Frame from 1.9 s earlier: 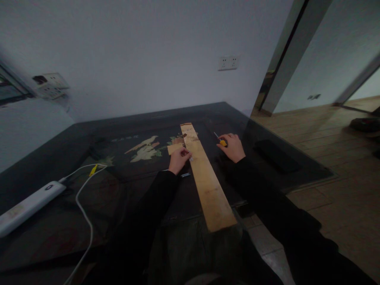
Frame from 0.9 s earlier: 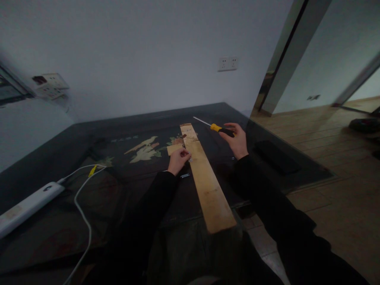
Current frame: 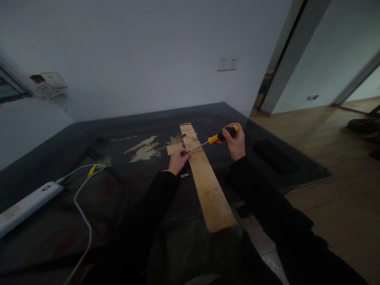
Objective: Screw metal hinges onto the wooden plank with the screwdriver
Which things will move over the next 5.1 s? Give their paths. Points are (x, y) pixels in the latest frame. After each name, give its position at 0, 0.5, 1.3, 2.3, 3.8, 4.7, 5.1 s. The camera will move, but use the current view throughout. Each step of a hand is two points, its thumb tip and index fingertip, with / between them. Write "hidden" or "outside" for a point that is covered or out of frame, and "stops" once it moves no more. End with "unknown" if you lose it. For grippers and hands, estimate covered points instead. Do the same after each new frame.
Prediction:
yellow and black screwdriver: (213, 139) (191, 132) stops
right hand: (222, 130)/(228, 129) (186, 121)/(189, 115) (177, 126)/(177, 118) (179, 123)/(178, 116) (180, 117)/(182, 113) (178, 116)/(184, 111) (181, 115)/(184, 113)

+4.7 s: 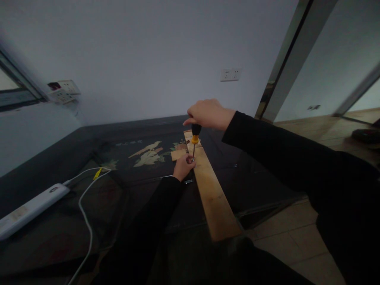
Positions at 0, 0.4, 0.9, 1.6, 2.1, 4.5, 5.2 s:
right hand: (186, 123)/(191, 118) (189, 122)/(191, 120) (195, 127)/(189, 124) (184, 125)/(191, 121) (184, 123)/(190, 120) (197, 128)/(196, 123) (198, 127)/(198, 122)

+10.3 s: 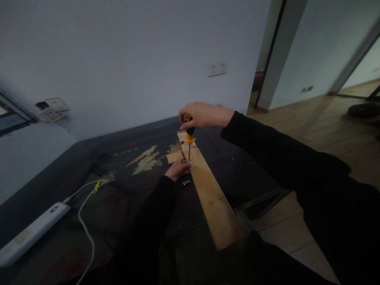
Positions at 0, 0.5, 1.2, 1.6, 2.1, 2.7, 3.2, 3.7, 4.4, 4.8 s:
right hand: (182, 128)/(182, 123) (178, 124)/(185, 119) (185, 127)/(185, 121) (179, 121)/(186, 118) (179, 120)/(185, 119) (179, 120)/(186, 117) (182, 123)/(183, 121) (184, 129)/(183, 126) stops

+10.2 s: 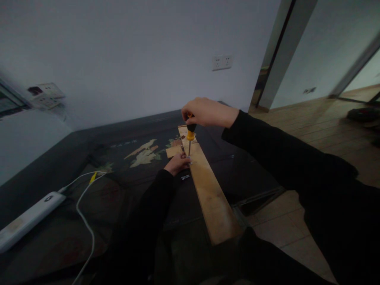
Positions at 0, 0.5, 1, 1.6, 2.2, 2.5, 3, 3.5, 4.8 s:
right hand: (188, 123)/(185, 121) (185, 123)/(186, 120) (186, 125)/(187, 119) (184, 126)/(187, 120) (190, 124)/(185, 118) (188, 121)/(187, 120) (184, 125)/(187, 119) (194, 123)/(187, 122) (189, 120)/(193, 121)

